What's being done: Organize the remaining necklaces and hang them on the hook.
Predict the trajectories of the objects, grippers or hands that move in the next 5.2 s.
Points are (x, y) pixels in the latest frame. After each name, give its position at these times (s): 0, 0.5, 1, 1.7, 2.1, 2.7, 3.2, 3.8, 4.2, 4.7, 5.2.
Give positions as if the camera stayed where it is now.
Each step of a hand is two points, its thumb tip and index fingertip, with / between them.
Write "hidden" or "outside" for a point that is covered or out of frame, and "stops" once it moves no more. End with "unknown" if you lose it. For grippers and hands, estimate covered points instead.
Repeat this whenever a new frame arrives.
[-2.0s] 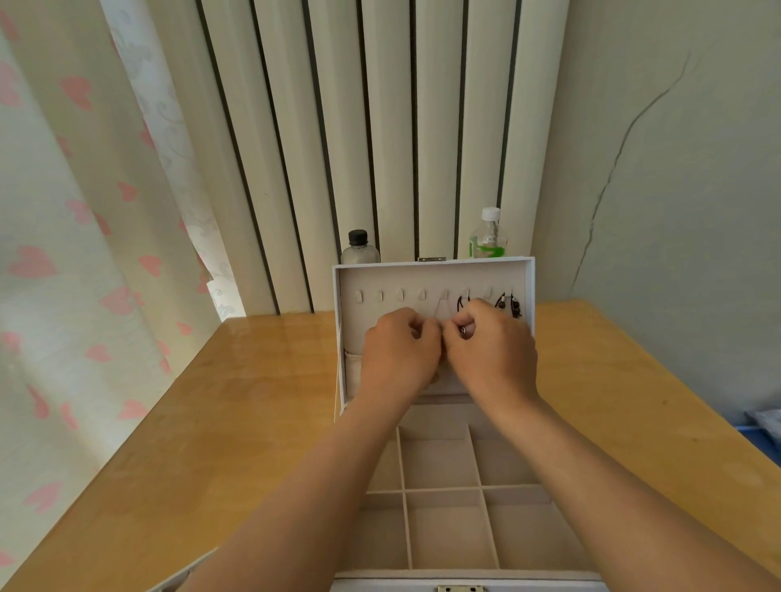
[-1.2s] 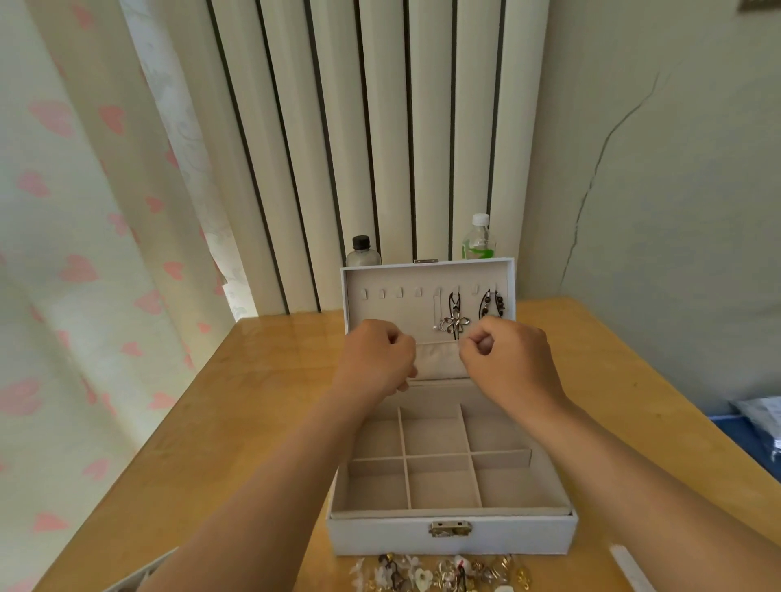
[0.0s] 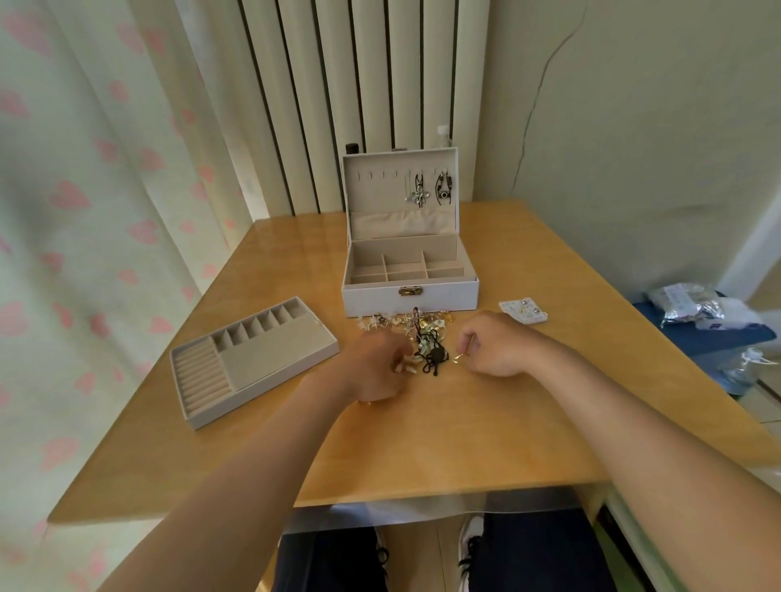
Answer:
starfish pendant necklace: (402, 361) (402, 369) (402, 369) (415, 372) (414, 370) (405, 362) (404, 324) (307, 286) (291, 280) hidden hidden
black cord necklace: (431, 350) (431, 350) (431, 350) (443, 346) (433, 342) (431, 316) (432, 314) (419, 328) (408, 354) stops
mint green ribbon bow earring: (426, 347) (426, 347) (426, 347) (441, 362) (446, 376) stops
left hand: (399, 372)/(404, 365) (403, 315)/(401, 327) (388, 234)/(394, 242) (348, 176)/(351, 178) (340, 151)/(343, 152) (381, 247)/(417, 268) (410, 306)/(419, 309) (314, 271)/(312, 278) (292, 261)/(305, 267) (284, 244)/(286, 253) (262, 267)/(273, 278)
right hand: (471, 358)/(461, 356) (470, 332)/(456, 330) (419, 276)/(415, 281) (434, 190)/(422, 205) (430, 225)/(423, 249) (431, 143)/(413, 169) (466, 100)/(442, 112) (470, 132)/(449, 151) (482, 176)/(462, 193) (504, 202)/(491, 203) (553, 208)/(551, 197)

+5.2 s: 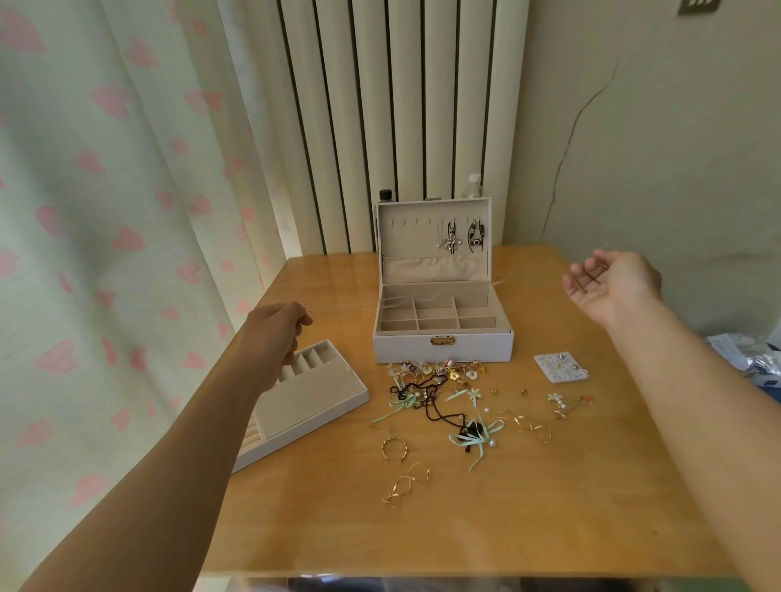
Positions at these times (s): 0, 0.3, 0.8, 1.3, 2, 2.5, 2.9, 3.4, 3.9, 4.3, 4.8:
starfish pendant necklace: hidden hidden (394, 338) (416, 366) (446, 375) (451, 369) (444, 366) (416, 351) (418, 355) (422, 336) (438, 318)
left hand: (299, 314)/(308, 325) (367, 291)/(377, 301) (409, 304)/(414, 309) (430, 339)/(431, 333) (442, 353)/(453, 334) (445, 354)/(450, 325) (440, 353)/(447, 326) (418, 337)/(447, 324) (431, 331)/(439, 328) (434, 307)/(436, 307) (443, 297)/(443, 292)
right hand: (594, 264)/(591, 254) (508, 287)/(505, 273) (428, 298)/(429, 298) (462, 320)/(446, 310) (466, 352)/(465, 339) (465, 307)/(466, 314) (448, 297)/(451, 299) (468, 321)/(469, 330) (460, 297)/(428, 296) (449, 318)/(436, 302) (447, 280)/(446, 287)

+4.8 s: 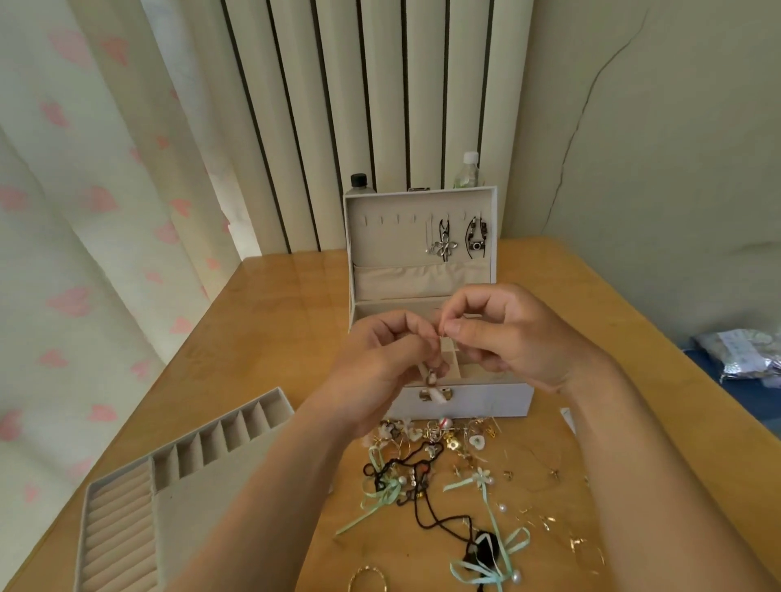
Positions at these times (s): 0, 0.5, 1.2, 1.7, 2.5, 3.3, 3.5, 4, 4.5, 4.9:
starfish pendant necklace: (433, 386) (434, 358) (422, 349) (422, 357) (425, 362) (417, 363) (410, 350) (438, 355) (370, 320) (352, 314)
left hand: (439, 353)/(439, 346) (436, 327)/(425, 327) (428, 320)/(427, 316) (432, 330)/(425, 292) (418, 309)/(414, 308) (409, 321)/(391, 327) (390, 303)/(383, 311) (402, 319)/(398, 334) (332, 264)/(334, 284) (316, 265)/(314, 284)
right hand: (445, 326)/(443, 335) (432, 305)/(423, 300) (422, 317)/(426, 321) (419, 309)/(425, 309) (426, 293)/(411, 316) (416, 331)/(411, 323) (415, 321)/(417, 316) (406, 322)/(405, 323) (373, 357)/(359, 362) (398, 351)/(397, 374)

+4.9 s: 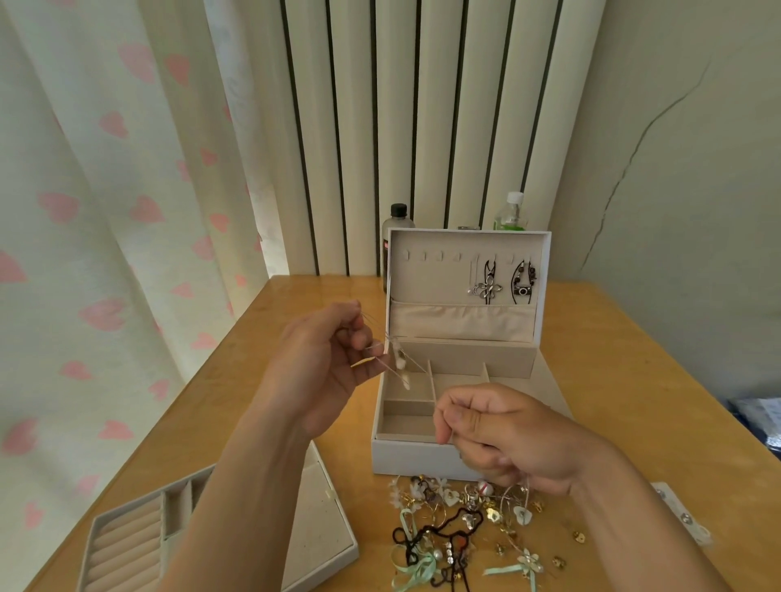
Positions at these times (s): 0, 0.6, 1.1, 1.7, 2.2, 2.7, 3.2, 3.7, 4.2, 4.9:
starfish pendant necklace: (398, 363) (391, 330) (439, 377) (483, 348) (471, 321) (448, 310) (454, 309) (454, 302) (455, 296) (460, 294)
left hand: (363, 304)/(361, 327) (369, 308)/(363, 330) (443, 329)/(417, 327) (478, 308)/(483, 319) (457, 298)/(461, 302) (438, 278)/(442, 281) (446, 273)/(445, 277) (445, 242)/(442, 249) (443, 261)/(438, 265) (435, 303)/(433, 295)
right hand: (445, 410)/(444, 438) (443, 453)/(453, 481) (468, 432)/(475, 459) (480, 309)/(484, 302) (468, 292)/(471, 296) (456, 284)/(453, 292) (464, 280)/(458, 290) (471, 248)/(464, 264) (459, 263)/(460, 271) (481, 332)/(475, 344)

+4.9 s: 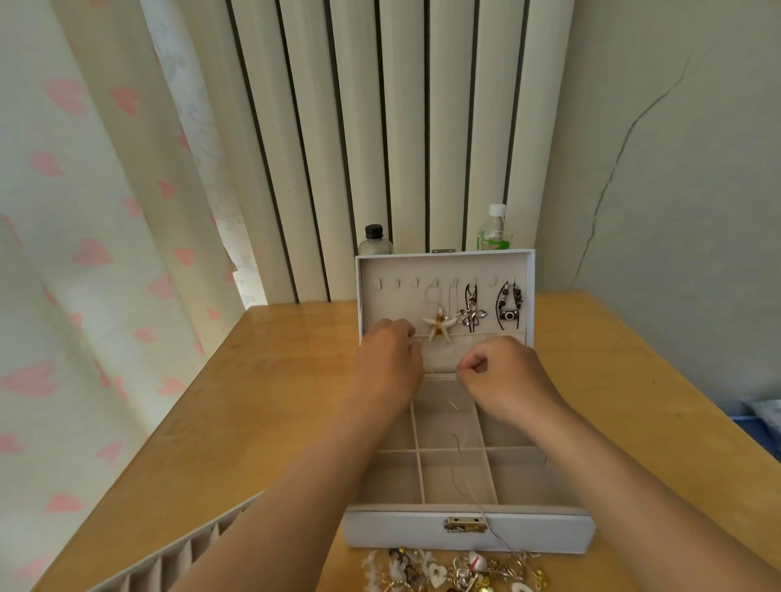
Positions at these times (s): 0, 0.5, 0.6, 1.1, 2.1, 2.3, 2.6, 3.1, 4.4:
left hand: (412, 337)/(411, 326) (441, 378)/(437, 388) (440, 386)/(437, 394) (412, 386)/(419, 389) (417, 371)/(439, 378) (409, 370)/(416, 373) (413, 366)/(418, 370) (415, 370)/(425, 373) (428, 367)/(432, 370)
right hand: (465, 368)/(460, 382) (445, 444)/(431, 441) (443, 449)/(425, 444) (515, 401)/(486, 397) (428, 377)/(416, 370) (464, 369)/(450, 347) (442, 383)/(433, 380) (427, 391)/(416, 378) (427, 368)/(428, 360)

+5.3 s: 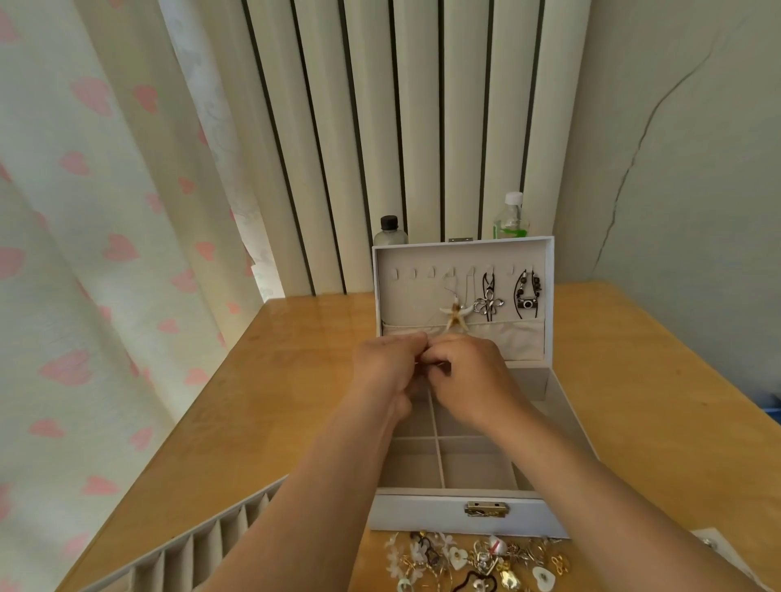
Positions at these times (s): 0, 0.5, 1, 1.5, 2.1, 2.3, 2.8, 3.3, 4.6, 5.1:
left hand: (428, 344)/(432, 344) (424, 310)/(428, 308) (418, 295)/(432, 301) (435, 325)/(435, 338) (431, 329)/(446, 338) (449, 330)/(447, 341) (443, 336)/(447, 331) (449, 345)/(449, 348) (438, 334)/(438, 344) (437, 326)/(439, 302)
right hand: (434, 367)/(416, 369) (468, 324)/(471, 320) (470, 335)/(473, 342) (472, 330)/(475, 336) (472, 332)/(475, 339) (474, 333)/(476, 337) (471, 330)/(474, 332) (468, 316)/(464, 290) (456, 323)/(462, 313) (466, 328)/(461, 315)

